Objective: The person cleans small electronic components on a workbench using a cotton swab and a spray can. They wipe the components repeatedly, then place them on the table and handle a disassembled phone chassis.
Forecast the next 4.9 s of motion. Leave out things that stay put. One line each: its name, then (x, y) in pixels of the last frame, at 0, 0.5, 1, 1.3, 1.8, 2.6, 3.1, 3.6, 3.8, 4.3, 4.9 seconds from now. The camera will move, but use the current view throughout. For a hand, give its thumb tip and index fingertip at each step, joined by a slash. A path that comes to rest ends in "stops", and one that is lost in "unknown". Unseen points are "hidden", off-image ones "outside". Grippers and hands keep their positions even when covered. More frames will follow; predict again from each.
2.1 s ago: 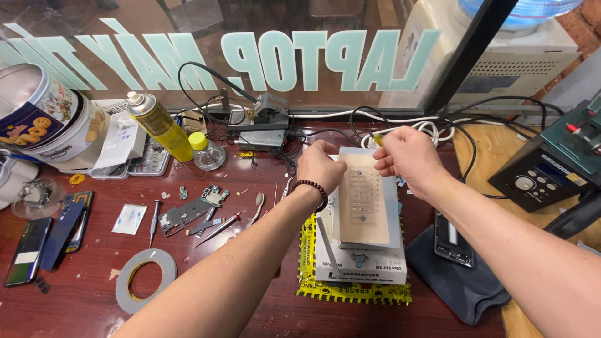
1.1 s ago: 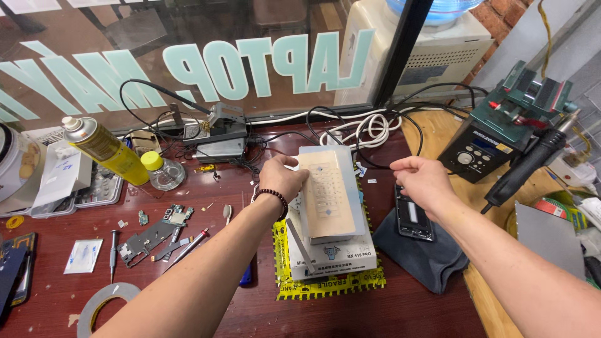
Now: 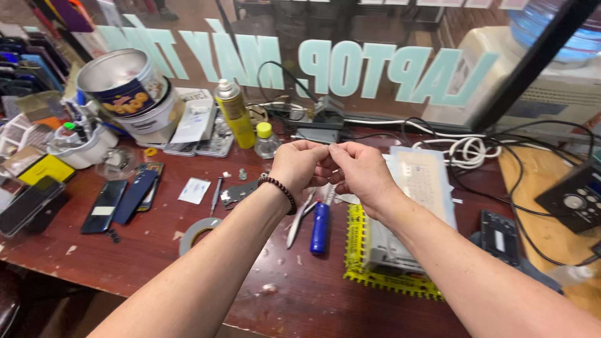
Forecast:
disassembled phone chassis: hidden outside outside outside (30, 206) outside (29, 170) (122, 176) (131, 167) (126, 129) (311, 172)
bubble wrap pouch: hidden outside outside outside (34, 220) outside (209, 183) (244, 193) (238, 166) (213, 134) (213, 134)
left hand: (327, 147)/(327, 154) (205, 158)/(207, 164) (118, 164)/(120, 170) (74, 199)/(76, 189) (77, 239)/(54, 209) (51, 142)/(92, 145) (157, 141)/(197, 165) (187, 153)/(221, 161) (182, 149)/(216, 152) (194, 137)/(239, 149) (319, 166)/(337, 177)
right hand: (332, 147)/(325, 160) (205, 154)/(204, 169) (117, 146)/(115, 171) (93, 161)/(96, 177) (112, 157)/(117, 173) (64, 159)/(89, 154) (271, 193)/(278, 186) (297, 205)/(297, 200) (281, 182)/(283, 176) (272, 151)/(267, 158) (360, 182)/(357, 176)

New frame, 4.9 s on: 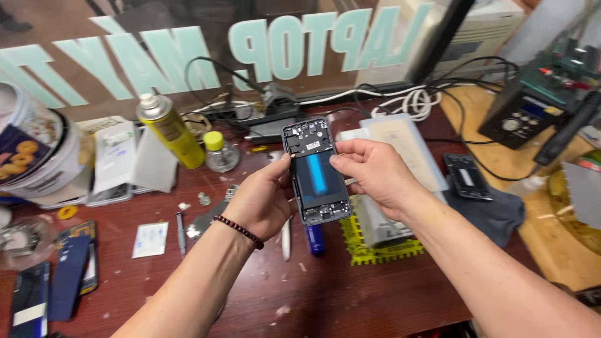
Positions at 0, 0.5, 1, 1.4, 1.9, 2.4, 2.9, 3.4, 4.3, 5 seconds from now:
disassembled phone chassis: (316, 171) (404, 152) (391, 156) (395, 146) (395, 146) (400, 141) stops
silver phone battery: (150, 239) (150, 239) (150, 239) (150, 239) (150, 239) (150, 239) (150, 239) (150, 234) (411, 141) (437, 148)
left hand: (287, 158)/(308, 162) (348, 162)/(356, 154) (358, 170)/(352, 161) (346, 167)/(339, 159) (339, 167)/(332, 161) (223, 235)/(221, 238) (187, 232)/(186, 231) (158, 248)/(129, 253) (354, 158)/(354, 160) (354, 181)/(350, 181)
right hand: (334, 160)/(327, 155) (391, 153)/(383, 146) (390, 158)/(394, 152) (379, 152)/(382, 145) (371, 156)/(375, 149) (346, 157)/(342, 158) (312, 171)/(309, 171) (292, 195)/(288, 197) (382, 139)/(376, 136) (385, 161)/(376, 158)

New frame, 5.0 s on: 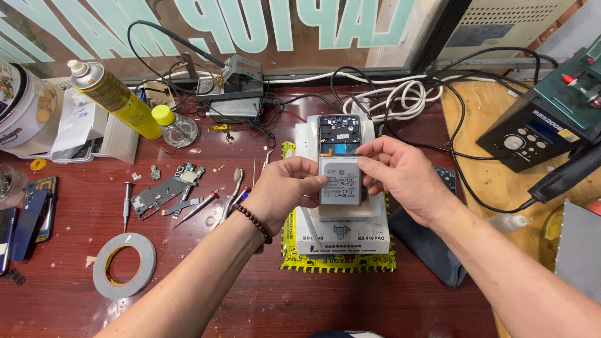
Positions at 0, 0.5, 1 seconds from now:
silver phone battery: (340, 180) (342, 162) (341, 165)
left hand: (326, 178)/(323, 178) (332, 158)/(327, 153) (328, 163)/(321, 156)
right hand: (363, 161)/(357, 156) (365, 145)/(362, 140) (359, 151)/(360, 142)

